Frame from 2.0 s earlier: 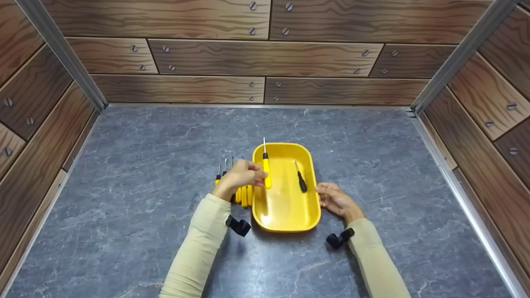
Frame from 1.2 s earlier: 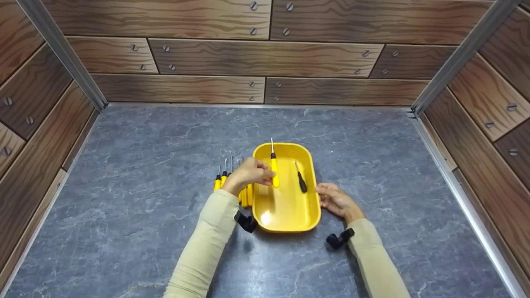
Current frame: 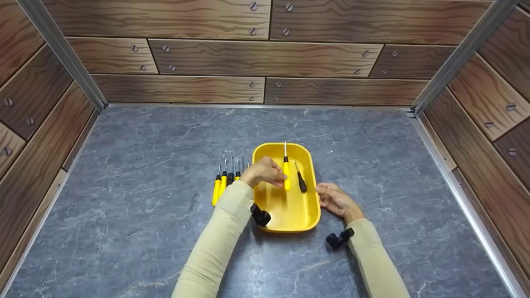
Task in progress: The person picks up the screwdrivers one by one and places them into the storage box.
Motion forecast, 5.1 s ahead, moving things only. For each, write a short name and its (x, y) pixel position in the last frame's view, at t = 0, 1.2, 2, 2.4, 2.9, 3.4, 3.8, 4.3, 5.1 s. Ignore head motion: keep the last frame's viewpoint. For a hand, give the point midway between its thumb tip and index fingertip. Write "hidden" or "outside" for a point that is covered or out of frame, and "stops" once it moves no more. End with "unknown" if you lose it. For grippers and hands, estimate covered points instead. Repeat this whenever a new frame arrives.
yellow-handled screwdriver: (287, 167) (291, 176) (294, 181) stops
left hand: (293, 181) (296, 187) (299, 193) (301, 192) (300, 191) (298, 188) (301, 187) (301, 183) (299, 178)

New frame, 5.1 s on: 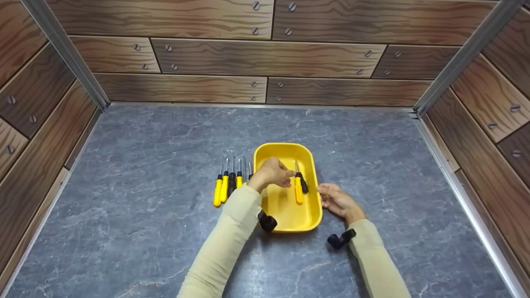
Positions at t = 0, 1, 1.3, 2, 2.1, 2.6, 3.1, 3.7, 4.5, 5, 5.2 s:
left hand: (300, 178) (291, 175) (283, 173) (269, 173) (267, 173) (257, 173) (244, 176) (234, 178) (223, 184) (221, 187) (222, 189)

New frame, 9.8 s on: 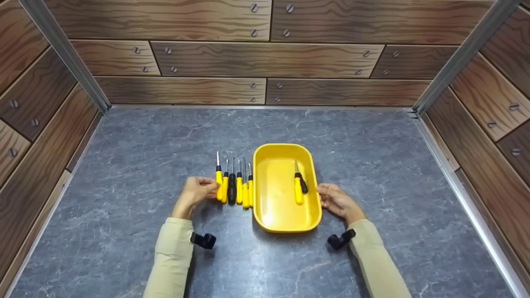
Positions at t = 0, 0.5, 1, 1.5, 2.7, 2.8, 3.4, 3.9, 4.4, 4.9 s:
yellow-handled screwdriver: (219, 177) (221, 176) (229, 174) (232, 174) (238, 170) (239, 170) (244, 167) (248, 167) (252, 166) (259, 167)
left hand: (228, 187) (230, 186) (237, 185) (239, 185) (246, 182) (246, 181) (252, 178) (256, 178) (261, 177) (266, 178)

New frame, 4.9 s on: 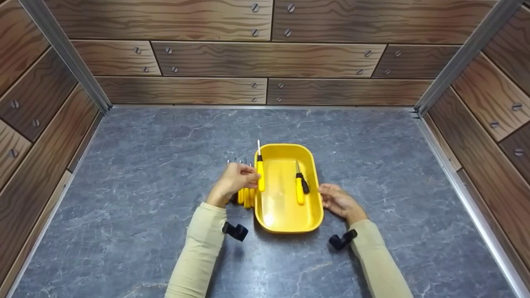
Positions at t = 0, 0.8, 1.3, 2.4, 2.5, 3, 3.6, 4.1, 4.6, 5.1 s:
yellow-handled screwdriver: (260, 167) (265, 166) (268, 167) (276, 165) (277, 165) (281, 165) (285, 165) (288, 167) (288, 169) (291, 173)
left hand: (268, 178) (272, 178) (275, 178) (283, 177) (284, 176) (288, 177) (292, 178) (294, 179) (295, 180) (298, 184)

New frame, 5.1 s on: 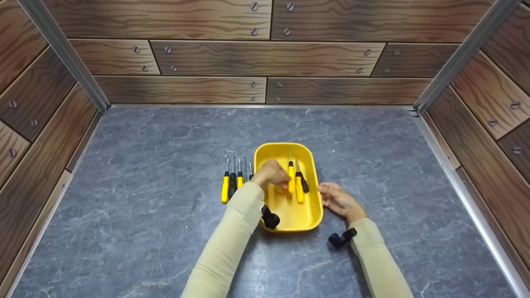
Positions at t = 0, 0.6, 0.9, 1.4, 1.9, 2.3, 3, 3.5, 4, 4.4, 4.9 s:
left hand: (297, 183) (295, 185) (297, 186) (296, 188) (297, 187) (297, 185) (297, 182) (298, 180) (297, 176) (293, 175) (288, 174)

